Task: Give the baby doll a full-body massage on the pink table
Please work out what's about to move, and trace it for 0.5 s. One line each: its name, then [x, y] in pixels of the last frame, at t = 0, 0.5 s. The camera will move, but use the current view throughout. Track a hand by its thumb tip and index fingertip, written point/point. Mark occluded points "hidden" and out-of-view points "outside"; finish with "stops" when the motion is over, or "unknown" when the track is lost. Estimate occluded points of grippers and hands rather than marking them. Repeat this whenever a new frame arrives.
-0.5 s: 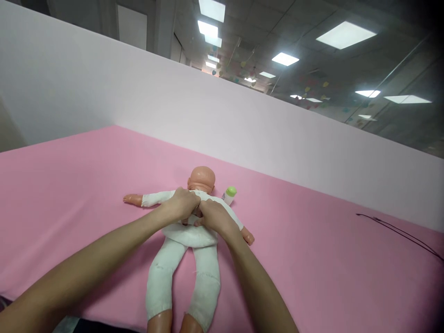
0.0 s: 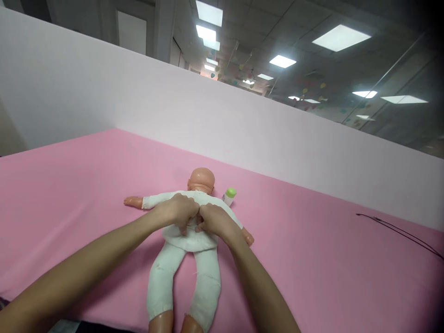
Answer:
left hand: [188, 235]/[188, 231] [200, 219]/[187, 219]
right hand: [199, 228]/[200, 229] [207, 238]/[214, 234]

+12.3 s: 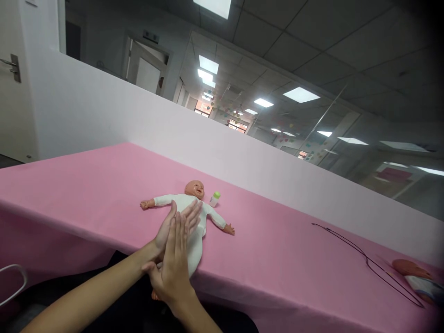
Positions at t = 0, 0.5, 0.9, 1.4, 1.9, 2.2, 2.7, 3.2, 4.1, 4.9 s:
left hand: [172, 205]/[192, 200] [197, 184]/[202, 184] [195, 179]/[196, 180] [199, 182]/[196, 184] [197, 181]/[193, 186] [196, 181]/[193, 188] [196, 181]/[193, 188] [197, 193]/[196, 189] [198, 192]/[196, 189] [191, 185]/[194, 181]
right hand: [151, 250]/[177, 214] [209, 189]/[207, 187] unknown

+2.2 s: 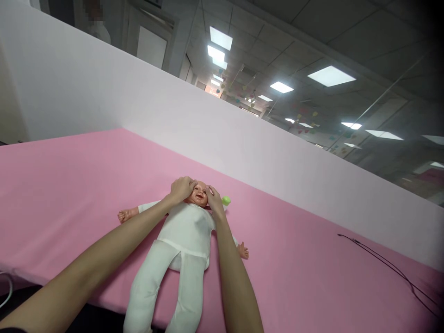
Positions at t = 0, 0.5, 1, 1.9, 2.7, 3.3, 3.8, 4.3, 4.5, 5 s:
left hand: [197, 182]/[193, 190] [198, 182]/[193, 190] [198, 200]/[197, 193] [199, 199]/[197, 193] [191, 187]/[196, 181] [156, 209]/[154, 203] unknown
right hand: [206, 186]/[203, 189] [206, 186]/[202, 187] [200, 205]/[203, 185] [198, 206]/[204, 189] [217, 197]/[212, 195] [229, 234]/[227, 240] [241, 235]/[241, 241] [212, 225]/[213, 215] [202, 232]/[196, 223] [225, 225]/[229, 220]

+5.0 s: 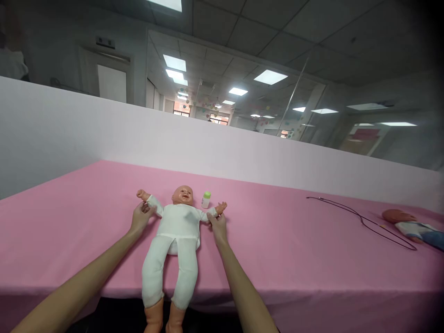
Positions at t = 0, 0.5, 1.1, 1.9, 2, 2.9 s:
left hand: [156, 205]/[154, 203] [161, 212]/[165, 208] [162, 215]/[172, 213] [163, 216]/[172, 212] [163, 215]/[170, 210] [159, 210]/[162, 206]
right hand: [209, 211]/[212, 208] [202, 218]/[198, 212] [200, 223]/[193, 216] [198, 222]/[193, 217] [199, 222]/[194, 216] [202, 217]/[201, 213]

